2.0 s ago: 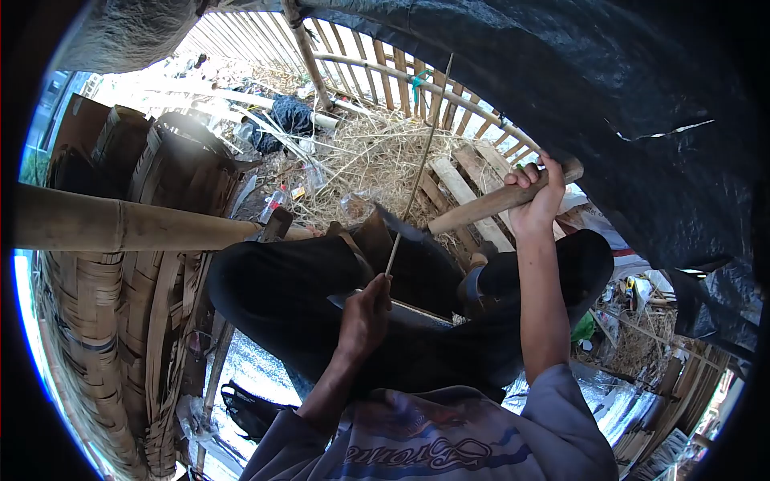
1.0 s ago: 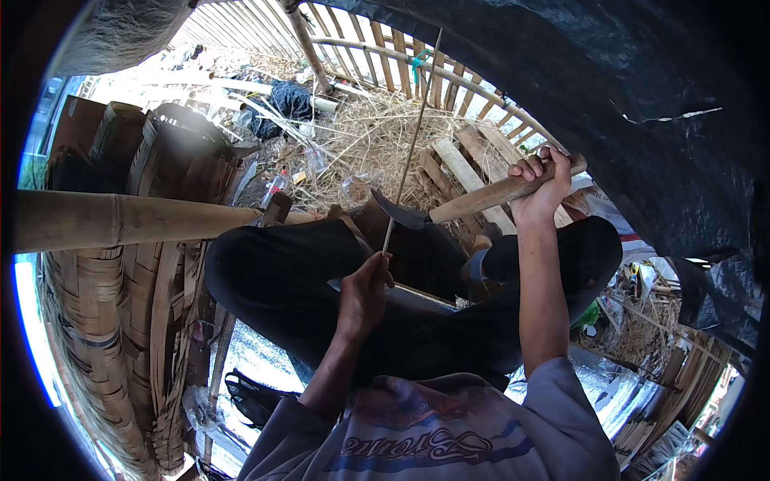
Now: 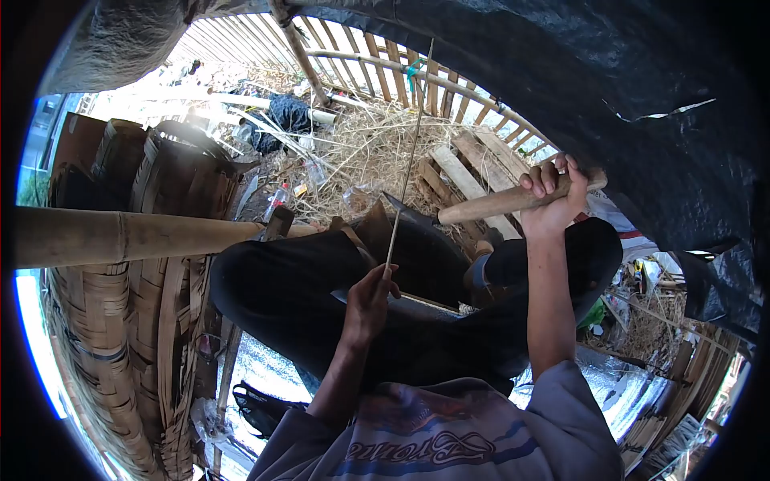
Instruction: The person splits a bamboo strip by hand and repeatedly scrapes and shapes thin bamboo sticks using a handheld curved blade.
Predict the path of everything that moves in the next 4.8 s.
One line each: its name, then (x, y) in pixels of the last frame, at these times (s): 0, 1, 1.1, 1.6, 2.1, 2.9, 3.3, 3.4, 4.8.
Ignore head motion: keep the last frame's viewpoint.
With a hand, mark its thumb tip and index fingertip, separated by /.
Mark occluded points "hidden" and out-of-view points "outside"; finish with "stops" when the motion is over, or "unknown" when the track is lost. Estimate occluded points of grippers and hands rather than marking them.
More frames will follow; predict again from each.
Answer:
thin bamboo stick: (403, 196) (388, 203) (394, 201) (405, 195) (415, 169) (425, 178) (439, 166) (443, 161) (421, 164)
curved blade with wooden handle: (491, 204) (434, 287) (438, 275) (436, 274) (435, 249) (549, 167) (553, 127) (551, 124) (500, 161)
left hand: (388, 271)/(394, 265) (379, 261)/(391, 267) (379, 263)/(391, 270) (392, 264)/(397, 270) (395, 270)/(392, 270) (385, 332)/(384, 330) (381, 339)/(380, 335) (382, 337)/(382, 333) (384, 315)/(387, 311)
right hand: (573, 162)/(563, 165) (447, 372)/(457, 356) (438, 356)/(448, 339) (432, 363)/(435, 347) (432, 332)/(440, 321) (648, 185)/(638, 181) (659, 108)/(648, 107) (653, 105)/(639, 104) (599, 101)/(585, 108)

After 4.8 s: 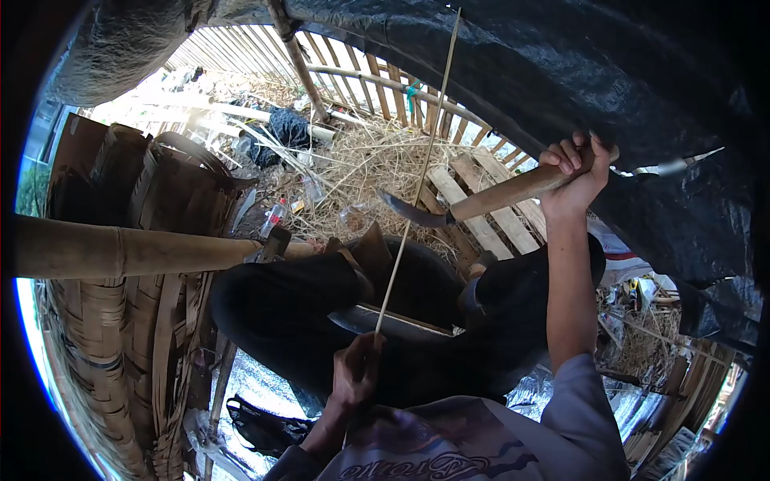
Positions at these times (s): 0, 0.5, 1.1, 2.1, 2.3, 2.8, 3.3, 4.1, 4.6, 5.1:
curved blade with wooden handle: (496, 197) (485, 243) (488, 250) (484, 249) (476, 266) (477, 268) (478, 246) (483, 249) (501, 224) (498, 222)
left hand: (378, 343)/(381, 339) (384, 334)/(384, 327) (386, 331)/(385, 326) stops
right hand: (598, 137)/(583, 145) (557, 152)/(545, 165) (547, 159)/(530, 170) (560, 159)/(544, 168) (542, 169)/(525, 180) (541, 170)/(523, 178) (554, 159)/(536, 166) (569, 170)/(550, 177) (597, 167)/(580, 168) (593, 159)/(577, 162)

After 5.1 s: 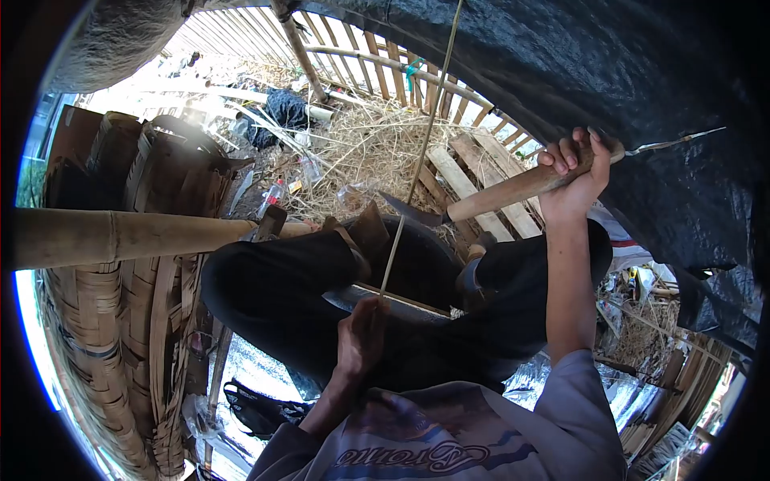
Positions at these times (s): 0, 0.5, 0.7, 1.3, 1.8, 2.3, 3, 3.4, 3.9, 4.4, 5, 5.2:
thin bamboo stick: (420, 165) (420, 168) (419, 167) (414, 165) (406, 170) (403, 169) (401, 175) (401, 181) (399, 180) (397, 182) (370, 199) (367, 199)
curved blade with wooden handle: (498, 196) (482, 227) (481, 224) (473, 236) (492, 208) (486, 217) (462, 241) (464, 237) (459, 247) (484, 210) (490, 207) (485, 201)
left hand: (385, 307)/(380, 303) (388, 303)/(380, 302) (387, 303)/(381, 302) (386, 304)/(380, 304) (382, 304)/(377, 304) (382, 306)/(377, 303) (383, 304)/(374, 305) (383, 304)/(374, 309) (384, 302)/(375, 308) (380, 302)/(375, 307) (354, 292)/(366, 307) (350, 292)/(360, 309)
right hand: (598, 134)/(581, 137) (568, 138)/(550, 145) (564, 139)/(547, 147) (554, 143)/(536, 150) (584, 137)/(567, 141) (570, 135)/(554, 143) (535, 144)/(519, 153) (538, 138)/(524, 149) (524, 146)/(511, 156) (570, 130)/(557, 136) (595, 157)/(571, 154) (586, 146)/(563, 146)

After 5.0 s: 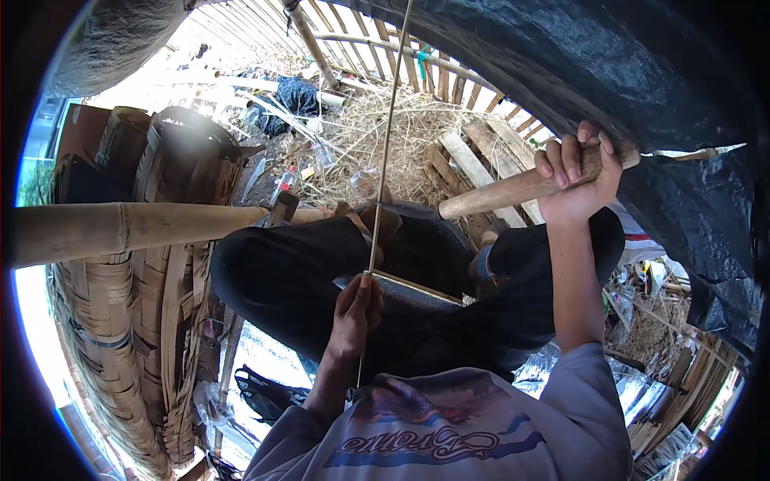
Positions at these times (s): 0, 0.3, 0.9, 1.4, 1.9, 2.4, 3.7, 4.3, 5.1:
thin bamboo stick: (381, 184) (378, 184) (379, 186) (380, 188) (387, 198) (391, 205) (394, 208) stops
curved blade with wooden handle: (503, 192) (498, 186) (474, 174) (462, 175) (466, 181) (457, 200) (474, 179) (466, 195) (462, 203)
right hand: (610, 143)/(585, 139) (601, 132)/(577, 131) (559, 112)/(546, 122) (544, 102)/(532, 113) (547, 106)/(535, 116) (534, 112)/(524, 125) (546, 111)/(535, 121) (527, 118)/(517, 128) (523, 118)/(514, 127)

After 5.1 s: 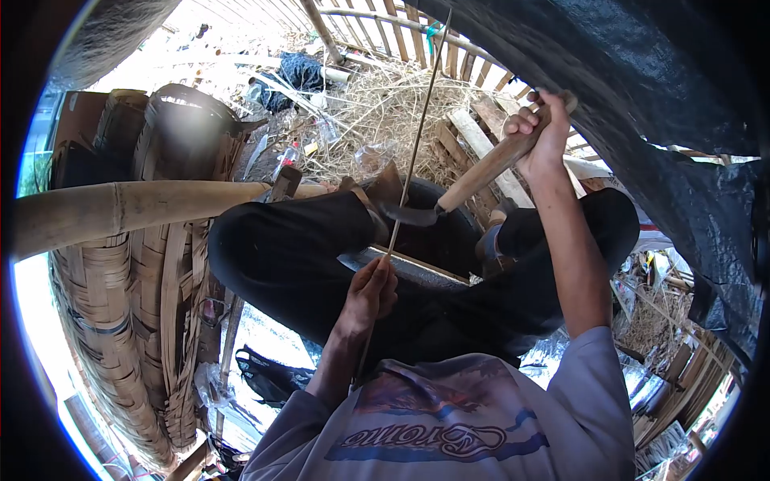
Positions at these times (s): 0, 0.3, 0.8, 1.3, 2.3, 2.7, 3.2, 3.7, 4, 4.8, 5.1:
thin bamboo stick: (405, 186) (407, 184) (408, 185) (413, 185) (409, 187) (408, 183) (417, 185) (420, 185) (424, 187) (413, 165) (405, 159)
curved blade with wooden handle: (476, 178) (485, 167) (478, 188) (474, 197) (471, 192) (476, 184) (482, 165) (485, 169) (480, 177) (551, 146) (473, 256)
left hand: (383, 260)/(389, 277) (383, 261)/(388, 279) (384, 261)/(389, 277) (387, 259)/(393, 275) (409, 265)/(399, 265) (394, 257)/(401, 270) (404, 262)/(401, 269) (404, 264)/(399, 269) (407, 265)/(402, 269) (388, 272)/(394, 277) (396, 264)/(399, 260)
right hand: (542, 92)/(532, 102) (553, 89)/(544, 99) (537, 97)/(527, 107) (532, 97)/(523, 108) (526, 101)/(516, 111) (540, 93)/(530, 101) (539, 87)/(530, 96) (548, 86)/(537, 93) (540, 90)/(531, 100) (620, 165)/(603, 151) (510, 367)/(512, 339)

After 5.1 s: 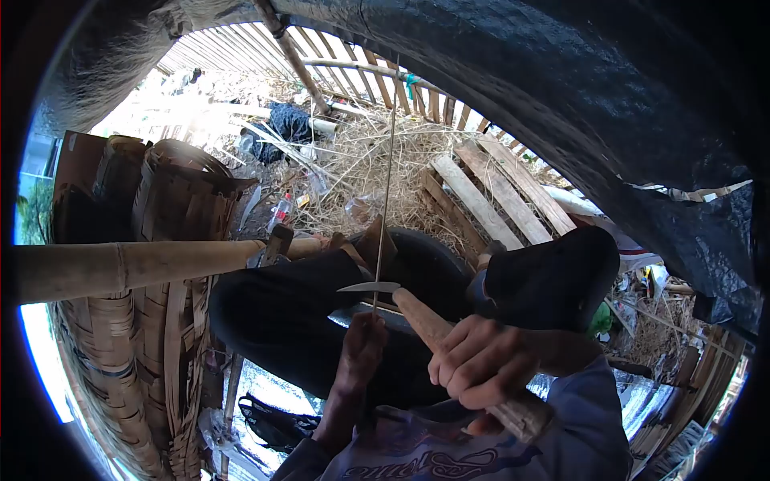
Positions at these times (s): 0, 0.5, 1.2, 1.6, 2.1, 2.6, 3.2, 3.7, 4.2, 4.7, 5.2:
thin bamboo stick: (384, 225) (390, 226) (390, 229) (408, 232) (422, 267) (419, 247) (410, 235) (380, 237) (370, 225) (385, 225) (366, 225)
curved blade with wooden handle: (433, 331) (415, 338) (411, 310) (424, 261) (460, 241) (517, 225) (434, 269) (467, 263) (434, 342) (413, 324) (408, 338)
left hand: (381, 324)/(384, 319) (382, 323)/(384, 315) (383, 322)/(386, 317) (387, 324)/(389, 316) (399, 342)/(402, 340) (398, 351)/(400, 347) (396, 337)/(398, 334) (377, 299)/(383, 306) (369, 288)/(376, 297) (377, 291)/(385, 299) (366, 287)/(374, 298)
right hand: (469, 423)/(471, 399) (413, 407)/(416, 392) (415, 379)/(416, 364) (414, 333)/(415, 318) (431, 256)/(442, 242) (520, 189)/(524, 184) (400, 247)/(413, 255) (468, 263)/(480, 262) (470, 419)/(478, 400) (402, 413)/(414, 402) (405, 422)/(415, 407)

